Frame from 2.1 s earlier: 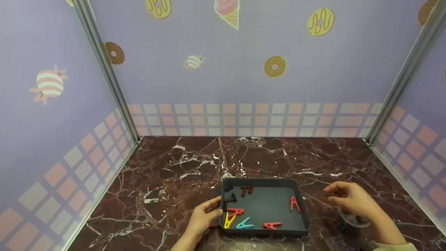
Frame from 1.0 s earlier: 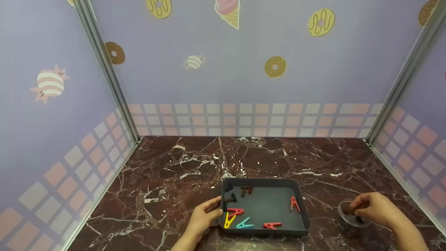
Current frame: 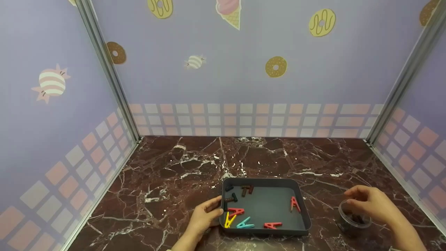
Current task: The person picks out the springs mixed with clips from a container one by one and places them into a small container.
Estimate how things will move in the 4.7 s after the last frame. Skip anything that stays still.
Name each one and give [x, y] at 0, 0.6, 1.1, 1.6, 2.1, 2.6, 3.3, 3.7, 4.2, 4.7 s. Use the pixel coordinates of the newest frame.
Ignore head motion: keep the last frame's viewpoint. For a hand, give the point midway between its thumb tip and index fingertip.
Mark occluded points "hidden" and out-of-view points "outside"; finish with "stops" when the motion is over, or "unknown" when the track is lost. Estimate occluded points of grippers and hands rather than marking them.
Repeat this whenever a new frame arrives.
red coil spring: [251, 190] [251, 190] [251, 190] [251, 190] [251, 190] [251, 190] [252, 191] [254, 192] [256, 192] [264, 186]
right hand: [342, 196] [319, 189] [296, 187] [278, 182] [262, 179] [252, 181] [250, 187] [253, 189] [254, 190] [261, 186]

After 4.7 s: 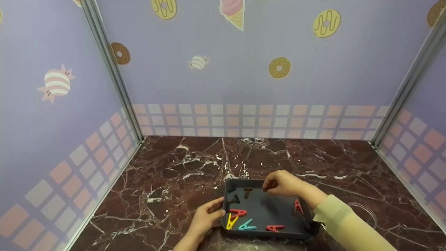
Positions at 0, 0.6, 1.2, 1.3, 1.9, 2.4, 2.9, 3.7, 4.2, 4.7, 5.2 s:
red coil spring: [267, 188] [282, 188] [302, 193] [308, 194] [340, 200] [356, 206] [353, 213] hidden hidden hidden hidden
right hand: [263, 188] [277, 188] [298, 191] [302, 192] [334, 197] [349, 205] [350, 205] [342, 197] [331, 191] [318, 187] [303, 184]

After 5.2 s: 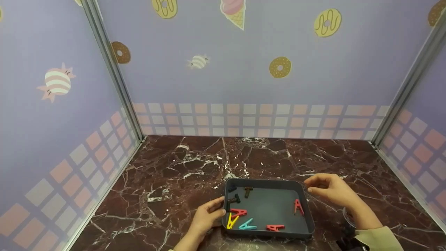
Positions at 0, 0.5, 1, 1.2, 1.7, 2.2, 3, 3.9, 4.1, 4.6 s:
brown coil spring: [247, 194] [247, 194] [247, 194] [247, 194] [247, 194] [247, 194] [248, 195] [262, 188] [267, 188] [278, 189]
right hand: [304, 183] [285, 183] [267, 182] [261, 182] [248, 183] [244, 189] [245, 192] [257, 188] [261, 188] [272, 189]

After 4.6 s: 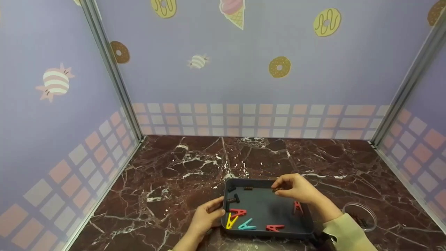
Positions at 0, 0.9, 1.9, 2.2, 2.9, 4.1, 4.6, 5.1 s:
brown coil spring: [277, 189] [308, 192] [355, 202] [359, 207] [356, 212] hidden hidden hidden
right hand: [271, 189] [302, 191] [347, 200] [352, 206] [349, 204] [333, 188] [320, 183] [305, 178]

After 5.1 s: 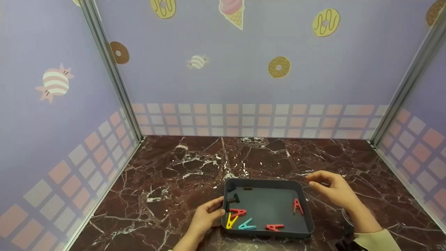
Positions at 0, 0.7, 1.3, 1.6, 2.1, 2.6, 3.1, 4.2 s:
brown coil spring: [247, 189] [247, 189] [247, 189] [247, 189] [249, 189] [250, 191] [252, 195] [263, 191]
right hand: [304, 178] [279, 176] [255, 180] [249, 184] [245, 188] [250, 190] [252, 191] [260, 189]

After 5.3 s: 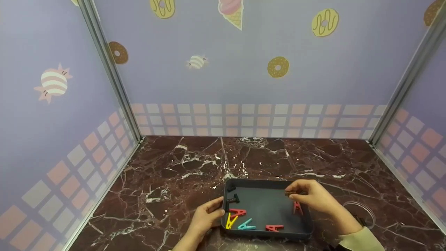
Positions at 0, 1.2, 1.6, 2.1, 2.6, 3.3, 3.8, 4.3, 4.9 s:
brown coil spring: [290, 193] [353, 201] [363, 207] [360, 212] hidden hidden hidden hidden hidden
right hand: [285, 191] [345, 199] [357, 206] [356, 207] [355, 205] [347, 196] [331, 188] [307, 187] [283, 186]

